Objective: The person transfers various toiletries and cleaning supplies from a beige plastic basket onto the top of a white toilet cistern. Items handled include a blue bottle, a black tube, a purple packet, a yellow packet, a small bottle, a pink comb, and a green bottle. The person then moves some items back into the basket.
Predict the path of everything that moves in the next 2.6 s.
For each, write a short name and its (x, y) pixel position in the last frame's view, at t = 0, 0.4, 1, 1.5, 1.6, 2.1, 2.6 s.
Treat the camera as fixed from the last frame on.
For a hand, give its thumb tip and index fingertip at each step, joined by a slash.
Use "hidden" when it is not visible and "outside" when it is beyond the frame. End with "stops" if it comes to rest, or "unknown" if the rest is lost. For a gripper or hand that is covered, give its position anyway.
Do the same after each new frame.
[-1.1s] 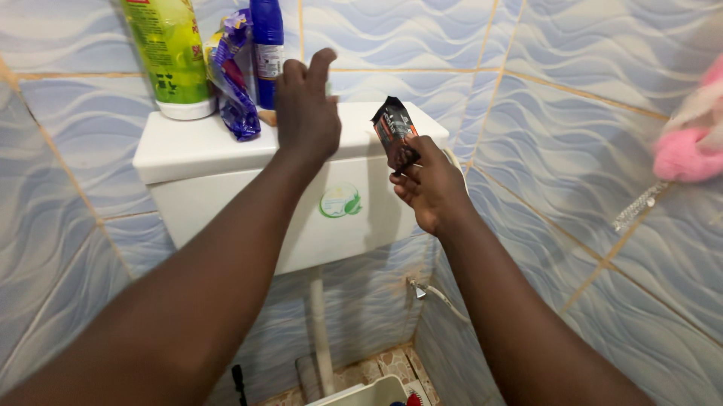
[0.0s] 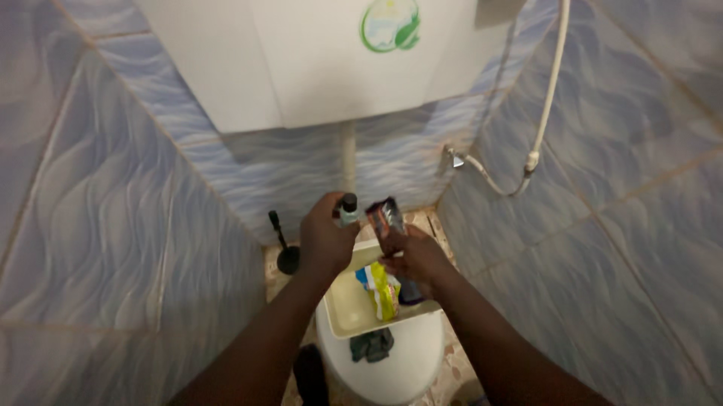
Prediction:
dark brown and orange packet: (386, 223) (364, 288) (356, 295) stops
small clear bottle with black cap: (349, 211) (334, 242) (323, 253) (340, 259) (345, 263) (349, 265) (352, 277)
left hand: (362, 223)/(349, 198) (344, 254)/(334, 230) (331, 265)/(325, 243) (344, 275)/(334, 246) (348, 275)/(338, 247) (344, 297)/(336, 275) (343, 308)/(336, 297)
right hand: (389, 240)/(389, 237) (372, 306)/(371, 307) (369, 316)/(366, 309) (364, 264)/(358, 253) (359, 264)/(355, 246) (353, 263)/(355, 258) (355, 281)/(357, 278)

